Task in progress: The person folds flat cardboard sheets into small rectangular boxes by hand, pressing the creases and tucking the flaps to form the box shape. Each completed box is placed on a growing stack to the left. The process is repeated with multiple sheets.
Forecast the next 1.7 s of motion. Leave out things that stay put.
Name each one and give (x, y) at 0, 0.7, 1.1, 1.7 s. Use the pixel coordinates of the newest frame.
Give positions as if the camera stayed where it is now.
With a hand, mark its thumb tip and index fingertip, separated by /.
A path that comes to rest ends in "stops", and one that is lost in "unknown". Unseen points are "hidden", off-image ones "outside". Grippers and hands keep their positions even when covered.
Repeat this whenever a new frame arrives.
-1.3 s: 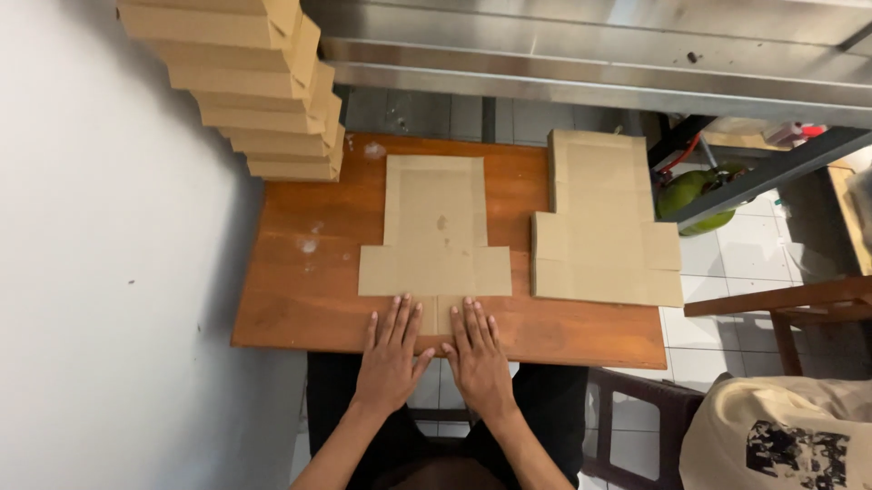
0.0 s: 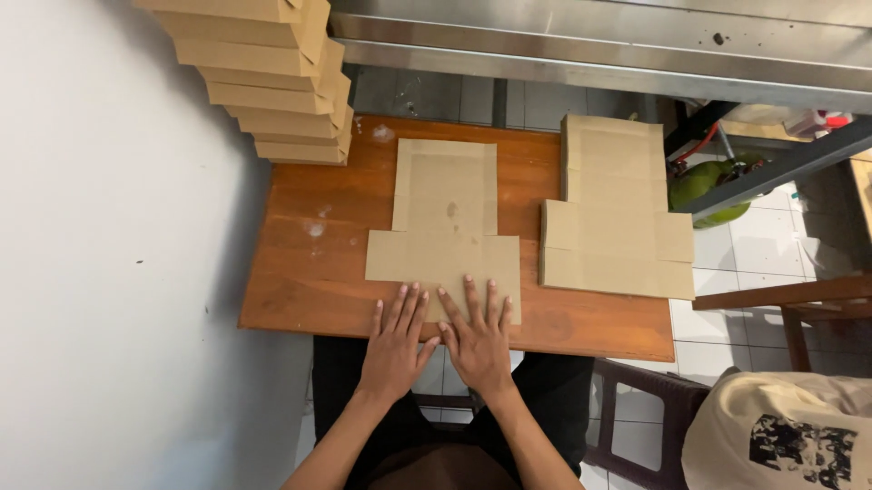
left hand: (438, 336)/(429, 294) (445, 337)/(450, 305) (408, 281)/(368, 255) (437, 287)/(432, 241)
right hand: (440, 324)/(437, 288) (466, 322)/(457, 294) (481, 287)/(507, 265) (438, 278)/(455, 253)

